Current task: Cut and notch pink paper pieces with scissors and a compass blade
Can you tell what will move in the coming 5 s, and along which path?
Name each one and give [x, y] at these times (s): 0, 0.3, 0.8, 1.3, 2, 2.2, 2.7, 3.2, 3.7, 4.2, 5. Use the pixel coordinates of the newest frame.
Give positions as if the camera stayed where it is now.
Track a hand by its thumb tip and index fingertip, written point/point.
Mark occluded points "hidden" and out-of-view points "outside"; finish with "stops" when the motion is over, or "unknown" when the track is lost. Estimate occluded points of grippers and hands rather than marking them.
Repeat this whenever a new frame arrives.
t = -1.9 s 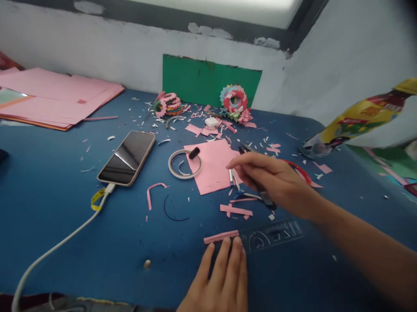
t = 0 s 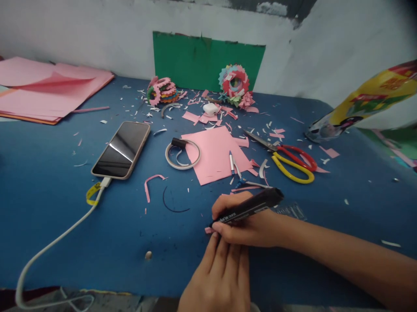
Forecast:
black marker: [248, 208] [249, 208] [250, 207] [276, 194] [254, 202] [254, 201] [257, 198] [254, 203] [262, 199] [259, 200] [273, 191]
right hand: [216, 230]/[216, 225] [215, 229]/[214, 225] [216, 229]/[215, 227] [232, 212]/[234, 212] [225, 225]/[224, 221] [224, 226]/[223, 222] [225, 221]/[225, 216] [224, 227]/[223, 222] [227, 221]/[227, 217] [227, 220]/[229, 218] [234, 207]/[236, 207]

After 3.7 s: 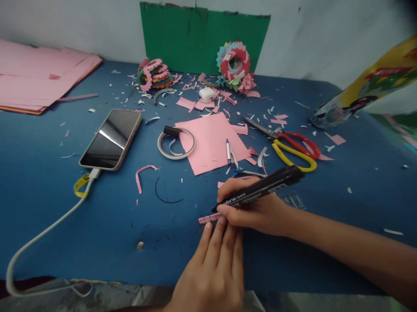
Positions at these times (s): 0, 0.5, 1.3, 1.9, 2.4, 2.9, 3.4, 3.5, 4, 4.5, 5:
black marker: [259, 189] [256, 189] [270, 180] [261, 185] [259, 187] [275, 177] [272, 182] [271, 184] [270, 186] [267, 187] [266, 186]
right hand: [220, 212]/[220, 207] [220, 210]/[223, 209] [228, 197]/[230, 197] [226, 208]/[229, 208] [226, 207]/[228, 207] [235, 196]/[237, 197] [234, 203]/[236, 203] [234, 204]/[235, 203] [233, 206]/[234, 205] stops

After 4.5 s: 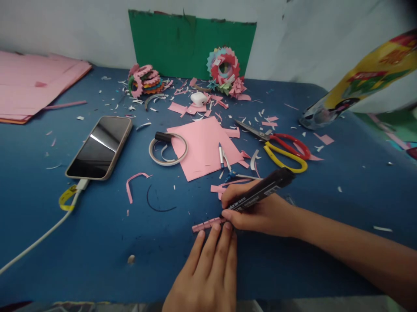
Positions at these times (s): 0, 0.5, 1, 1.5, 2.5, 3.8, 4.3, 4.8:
black marker: [259, 192] [257, 191] [251, 187] [259, 185] [255, 185] [279, 177] [299, 154] [307, 170]
clear plastic stencil ruler: [244, 228] [244, 228] [244, 228] [244, 228] [244, 228] [253, 242] [249, 237] [249, 237]
left hand: [228, 271]/[235, 237] [229, 273]/[235, 238] [229, 271]/[236, 239] [229, 270]/[236, 237] [229, 271]/[236, 238] [249, 299]/[254, 263] [222, 304]/[243, 296] [201, 235]/[192, 226]
right hand: [224, 214]/[225, 213] [224, 213]/[225, 212] [222, 210]/[225, 210] [227, 205]/[230, 207] [227, 206]/[231, 208] [242, 175]/[234, 162] [271, 150]/[257, 139] [265, 173]/[261, 170]

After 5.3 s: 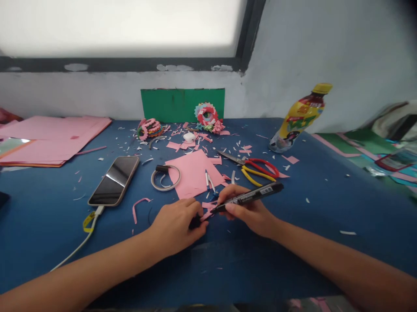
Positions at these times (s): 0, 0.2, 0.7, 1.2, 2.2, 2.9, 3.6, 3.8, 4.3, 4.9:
black marker: [248, 198] [236, 203] [231, 204] [235, 199] [240, 195] [243, 193] [243, 193] [242, 193] [245, 189] [247, 187]
right hand: [225, 204]/[220, 202] [214, 214]/[209, 213] [212, 217]/[208, 217] [216, 211]/[212, 211] [219, 208]/[215, 208] [221, 205]/[219, 206] [222, 206]/[221, 206] [222, 206]/[221, 205] [224, 200]/[223, 201] [226, 197]/[226, 199]

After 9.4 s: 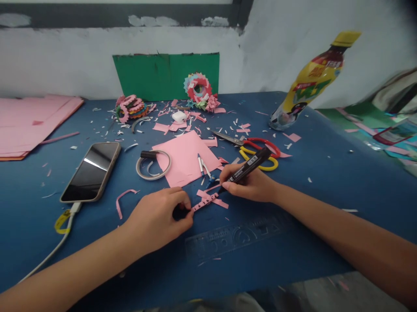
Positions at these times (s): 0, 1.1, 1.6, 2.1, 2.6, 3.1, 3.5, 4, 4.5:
black marker: [248, 168] [246, 168] [245, 169] [246, 167] [245, 170] [243, 171] [245, 164] [247, 159] [247, 158]
narrow folded pink paper strip: [205, 202] [206, 202] [206, 203] [207, 204] [206, 204] [207, 204] [206, 204] [201, 196] [197, 214]
cross-shaped pink paper piece: [212, 199] [212, 199] [212, 199] [212, 199] [212, 199] [212, 199] [212, 199] [209, 204] [211, 211]
left hand: [189, 212]/[187, 212] [190, 213]/[188, 212] [189, 214]/[187, 212] [189, 213]/[188, 211] [189, 214]/[188, 212] [189, 213]/[188, 213] [189, 213]/[188, 212] [185, 208]/[187, 203] [186, 202]/[190, 202]
right hand: [223, 186]/[223, 187] [223, 186]/[224, 188] [223, 188]/[221, 188] [225, 186]/[225, 188] [223, 189]/[222, 189] [224, 191]/[224, 192] [224, 181]/[225, 183] [225, 168]/[225, 172] [226, 166]/[224, 170]

